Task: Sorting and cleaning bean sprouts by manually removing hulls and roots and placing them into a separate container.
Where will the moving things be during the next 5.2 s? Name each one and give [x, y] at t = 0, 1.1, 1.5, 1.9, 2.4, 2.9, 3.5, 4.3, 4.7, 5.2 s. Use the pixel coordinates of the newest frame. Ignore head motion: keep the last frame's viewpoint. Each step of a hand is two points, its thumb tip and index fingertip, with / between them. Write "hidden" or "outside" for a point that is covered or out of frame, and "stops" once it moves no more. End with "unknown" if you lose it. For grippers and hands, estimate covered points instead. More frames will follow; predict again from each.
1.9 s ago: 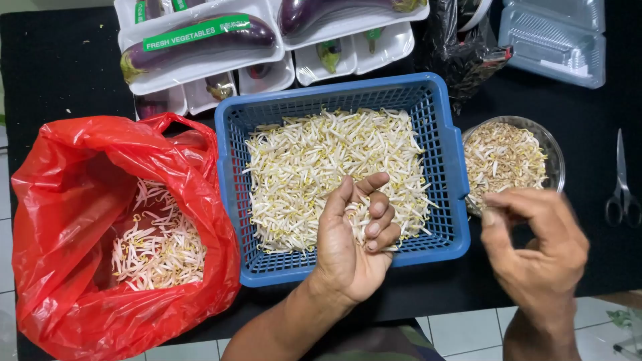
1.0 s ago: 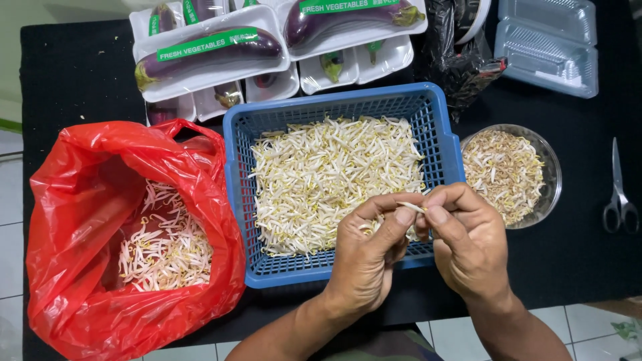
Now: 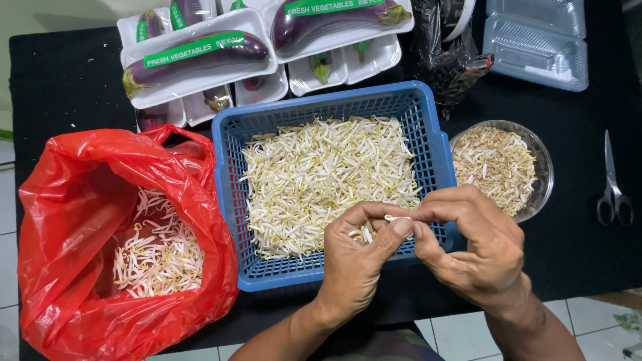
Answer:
handful of bean sprouts: [363, 234] [363, 225] [363, 222] [362, 225] [370, 233] [354, 219] [366, 229] [365, 222] [371, 222] [374, 231]
single bean sprout: hidden hidden hidden hidden hidden hidden hidden [391, 218] [393, 201] hidden
left hand: [407, 220]/[406, 216] [345, 181]/[397, 171] [352, 182]/[395, 172] [366, 193]/[394, 185] [377, 192]/[388, 198] [389, 205]/[387, 200] [356, 185]/[391, 191] [354, 182]/[396, 178] [396, 222]/[401, 198] [368, 191]/[390, 204]
right hand: [411, 220]/[418, 214] [387, 217]/[388, 205] [379, 211]/[383, 209] [398, 205]/[396, 184] [395, 212]/[394, 190] [402, 203]/[402, 198] [467, 183]/[457, 196] [405, 227]/[400, 217] [409, 199]/[413, 196] [430, 199]/[427, 199]

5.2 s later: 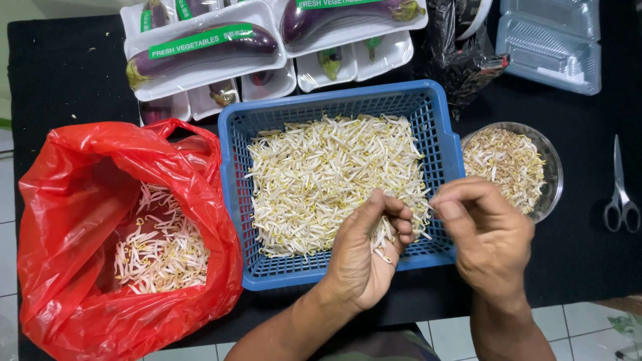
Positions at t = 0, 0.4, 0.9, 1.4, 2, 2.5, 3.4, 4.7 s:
handful of bean sprouts: [382, 234] [374, 223] [369, 227] [354, 219] [350, 218] [361, 227] [361, 221] [356, 216]
single bean sprout: hidden hidden hidden [379, 207] [374, 194] hidden hidden hidden
left hand: [377, 192]/[399, 207] [344, 178]/[407, 167] [338, 188]/[394, 167] [333, 181]/[375, 162] [379, 198]/[380, 194] [343, 179]/[393, 192] [325, 185]/[382, 159] [324, 175]/[385, 163]
right hand: [442, 203]/[438, 202] [464, 215]/[468, 205] [392, 221]/[392, 206] [385, 218]/[385, 212] [387, 198]/[393, 191] [453, 187]/[451, 193] [374, 236]/[382, 236] [501, 180]/[501, 161]

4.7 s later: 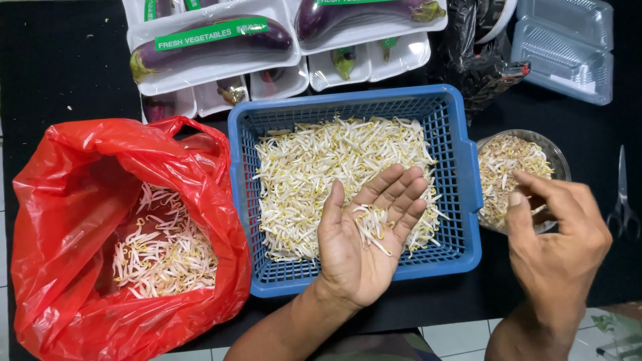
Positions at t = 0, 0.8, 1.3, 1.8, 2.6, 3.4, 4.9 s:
handful of bean sprouts: [371, 224] [375, 223] [381, 226] [376, 227] [373, 224] [382, 229] [395, 226]
single bean sprout: hidden [393, 236] [416, 200] [404, 203] hidden hidden hidden
left hand: [338, 181]/[402, 170] [349, 184]/[398, 171] [415, 213]/[423, 217] [409, 212]/[412, 208] [351, 182]/[406, 172] [356, 189]/[411, 168] [369, 182]/[427, 165]
right hand: [519, 191]/[520, 171] [404, 245]/[402, 232] [426, 207]/[420, 193] [418, 212]/[423, 208] [559, 182]/[565, 170] [410, 235]/[413, 228] [423, 243]/[418, 232]

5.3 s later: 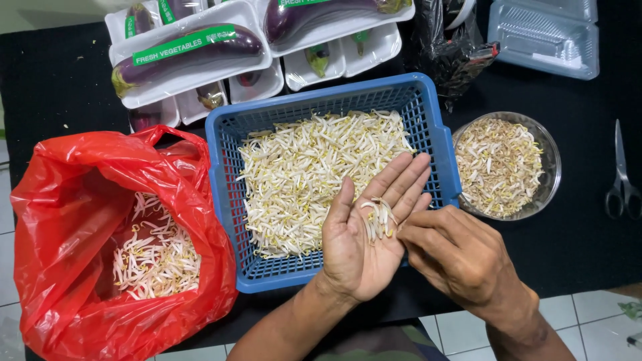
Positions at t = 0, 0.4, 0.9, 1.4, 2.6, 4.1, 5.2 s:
handful of bean sprouts: [379, 219] [382, 221] [374, 230] [371, 223] [371, 223] [370, 228] hidden
left hand: [349, 177]/[409, 157] [349, 177]/[416, 161] [343, 181]/[411, 161] [343, 180]/[404, 161] [336, 182]/[402, 156] [343, 184]/[408, 181] [406, 214]/[414, 221]
right hand: [404, 241]/[400, 232] [453, 214]/[455, 202] [379, 216]/[388, 212] [426, 208]/[416, 189] [407, 221]/[407, 219] [517, 174]/[518, 158] [412, 202]/[412, 205]

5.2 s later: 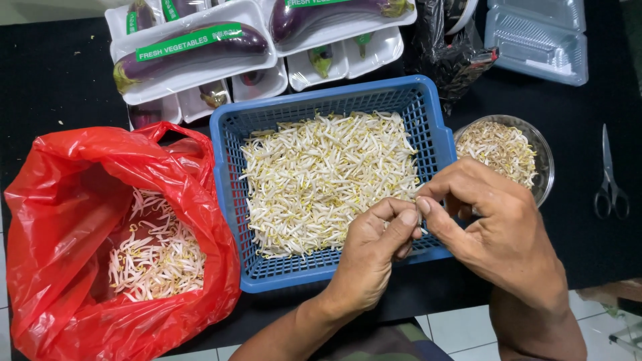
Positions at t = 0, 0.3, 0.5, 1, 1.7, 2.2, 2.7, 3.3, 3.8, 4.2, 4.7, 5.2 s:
single bean sprout: [415, 205] [400, 197] [398, 196] [399, 199] hidden hidden hidden hidden hidden hidden hidden hidden
single bean sprout: hidden hidden hidden hidden hidden hidden hidden hidden hidden [413, 207] [419, 197] [403, 195]
left hand: [413, 212]/[420, 219] [394, 197]/[401, 204] [396, 201]/[399, 208] [389, 200]/[394, 207] [349, 181]/[412, 167] [347, 180]/[415, 159] [363, 182]/[419, 167] [337, 185]/[405, 160] [340, 176]/[406, 157] [357, 180]/[412, 163] [417, 211]/[416, 209] [404, 202]/[399, 202]
right hand: [421, 199]/[421, 203] [404, 216]/[417, 196] [407, 205]/[410, 194] [408, 203]/[406, 199] [514, 168]/[526, 155] [405, 231]/[406, 213] [444, 218]/[452, 189] [388, 215]/[383, 190] [392, 226]/[390, 206] [424, 213]/[414, 191] [429, 199]/[422, 186] [412, 210]/[422, 195]

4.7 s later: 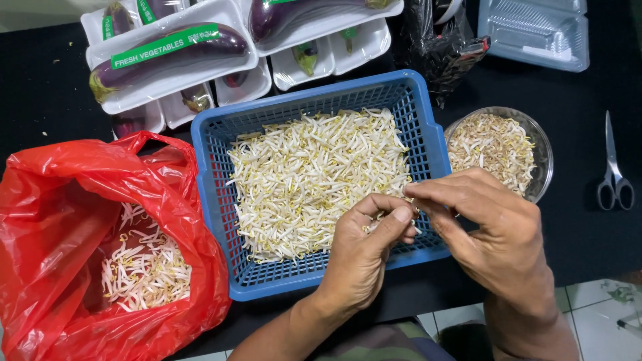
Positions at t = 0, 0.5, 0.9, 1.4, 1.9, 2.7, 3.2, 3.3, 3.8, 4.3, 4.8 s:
single bean sprout: [408, 199] [392, 196] [383, 197] [399, 209] [410, 225] [412, 233] [415, 200] [412, 224] hidden hidden hidden
left hand: [407, 212]/[406, 210] [394, 203]/[390, 202] [385, 203]/[386, 202] [391, 210]/[395, 199] [402, 214]/[406, 219] [412, 221]/[414, 235] [401, 205]/[407, 204] [406, 208]/[413, 208] [313, 180]/[402, 158] [380, 208]/[384, 185] [374, 199]/[376, 200]
right hand: [417, 202]/[409, 189] [400, 214]/[410, 197] [391, 212]/[400, 194] [401, 214]/[407, 209] [425, 220]/[419, 218] [425, 217]/[419, 225] [423, 225]/[423, 206] [411, 215]/[412, 212] [412, 225]/[420, 204] [406, 204]/[413, 200] [382, 200]/[385, 191]

